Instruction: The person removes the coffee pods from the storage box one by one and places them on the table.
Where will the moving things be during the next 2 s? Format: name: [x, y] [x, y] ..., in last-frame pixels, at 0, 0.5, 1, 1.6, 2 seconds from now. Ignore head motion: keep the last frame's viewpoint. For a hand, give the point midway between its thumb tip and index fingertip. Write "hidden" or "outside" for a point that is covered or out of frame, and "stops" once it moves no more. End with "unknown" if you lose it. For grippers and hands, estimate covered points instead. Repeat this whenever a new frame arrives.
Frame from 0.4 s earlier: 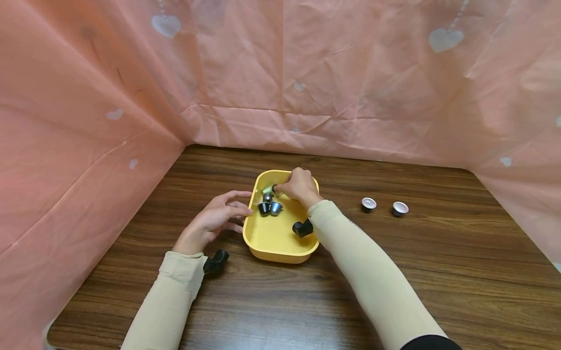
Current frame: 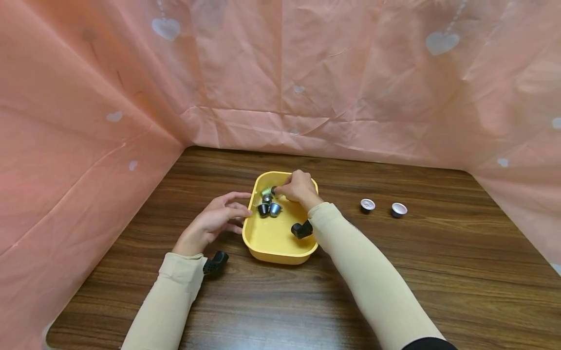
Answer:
blue-gray coffee pod: [275, 191] [274, 189] [274, 185] [274, 179] [275, 175]
right hand: [284, 193] [282, 190] [282, 188] [282, 179] [284, 175]

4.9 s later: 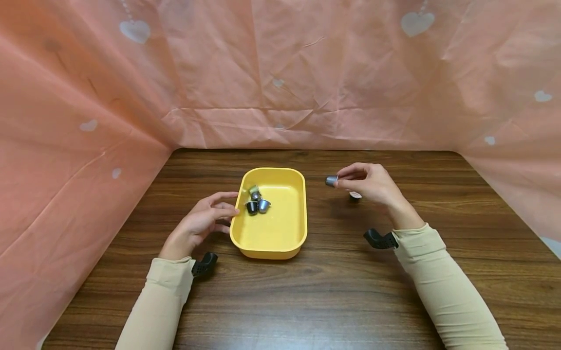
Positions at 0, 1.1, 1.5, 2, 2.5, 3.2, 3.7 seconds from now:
blue-gray coffee pod: [332, 181] [336, 189] [332, 190] stops
right hand: [340, 179] [340, 187] [336, 188] [336, 188] [337, 185] [336, 167] [322, 161]

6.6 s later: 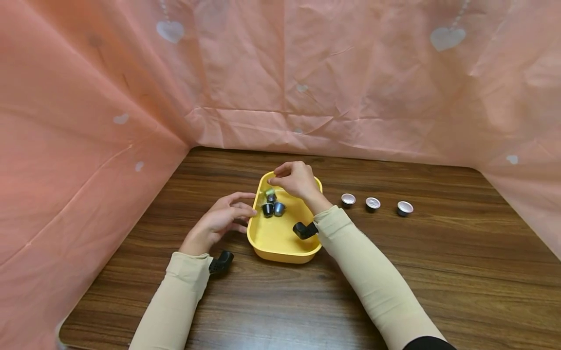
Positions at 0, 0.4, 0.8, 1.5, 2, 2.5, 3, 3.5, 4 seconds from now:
right hand: [277, 177] [275, 181] [274, 187] [275, 189] [276, 189] [275, 189] [276, 190] [275, 191] [279, 181]

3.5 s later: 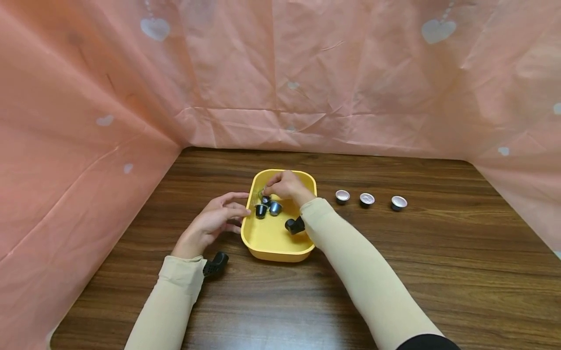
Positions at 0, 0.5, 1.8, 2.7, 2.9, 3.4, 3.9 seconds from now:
light green coffee pod: [261, 193] [266, 183] [315, 183] [376, 191] [389, 195] [400, 201] [408, 212]
right hand: [269, 190] [272, 180] [321, 180] [381, 190] [393, 193] [401, 200] [405, 215]

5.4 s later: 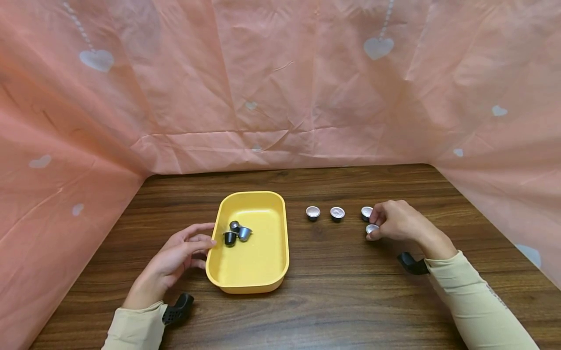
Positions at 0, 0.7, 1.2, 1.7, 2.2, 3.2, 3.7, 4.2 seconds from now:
right hand: [375, 233] [373, 210] [354, 198] [310, 199] [280, 199] [234, 213] [237, 217] [241, 219]

